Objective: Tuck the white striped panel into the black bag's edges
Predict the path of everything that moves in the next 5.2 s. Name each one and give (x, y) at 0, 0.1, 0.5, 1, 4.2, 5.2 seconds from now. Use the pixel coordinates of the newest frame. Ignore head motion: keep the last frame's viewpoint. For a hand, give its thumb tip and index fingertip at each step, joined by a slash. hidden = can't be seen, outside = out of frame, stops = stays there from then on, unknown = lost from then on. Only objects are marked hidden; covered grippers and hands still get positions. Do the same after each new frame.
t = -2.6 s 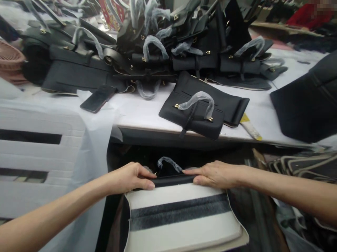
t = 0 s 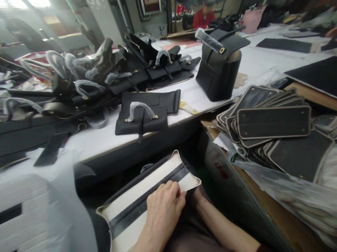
black bag with white striped panel: (145, 200) (144, 201) (144, 208) (146, 203) hidden (150, 198)
left hand: (180, 191)/(178, 198) (180, 192)/(177, 198) (179, 195)/(178, 198) (155, 223)/(157, 228) unknown

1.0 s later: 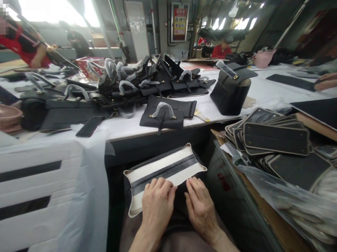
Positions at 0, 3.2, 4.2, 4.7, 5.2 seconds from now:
black bag with white striped panel: (164, 175) hidden (174, 165) (172, 166) (168, 154)

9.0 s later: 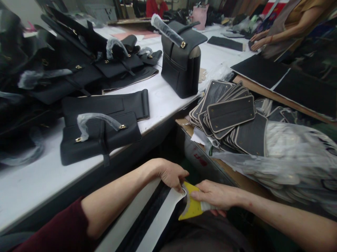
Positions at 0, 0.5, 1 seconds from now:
black bag with white striped panel: (148, 216) (149, 213) (153, 210)
yellow scraper tool: (194, 202) (184, 202) (175, 203)
left hand: (183, 196)/(190, 180) (179, 194)/(189, 182) (176, 193)/(190, 176)
right hand: (191, 195)/(201, 208) (185, 194)/(191, 211) (182, 194)/(186, 214)

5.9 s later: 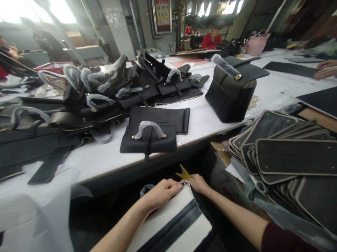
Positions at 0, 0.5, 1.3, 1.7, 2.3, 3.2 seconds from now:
black bag with white striped panel: (171, 224) (174, 224) (176, 221) (178, 221) (167, 234) (164, 236)
yellow scraper tool: (185, 174) (202, 182) (194, 181) (196, 184) (197, 190) (203, 184)
left hand: (184, 186)/(183, 198) (184, 188)/(178, 170) (183, 188)/(185, 189) (184, 188)/(183, 193) (184, 190)/(183, 195) (185, 187)/(188, 186)
right hand: (185, 177)/(189, 180) (191, 170)/(199, 178) (177, 173)/(188, 173) (178, 174)/(189, 176) (182, 176)/(192, 182) (198, 170)/(197, 191)

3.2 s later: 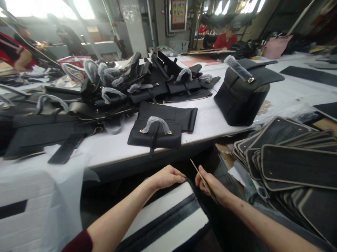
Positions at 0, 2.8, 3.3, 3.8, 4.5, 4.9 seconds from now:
black bag with white striped panel: (163, 223) hidden hidden hidden outside outside
yellow scraper tool: (204, 181) (95, 226) (99, 224) (101, 224) (109, 221) (117, 227)
right hand: (201, 168)/(198, 187) outside/(91, 230) outside/(96, 226) (72, 250)/(99, 223) (77, 240)/(104, 221) (88, 232)/(115, 220)

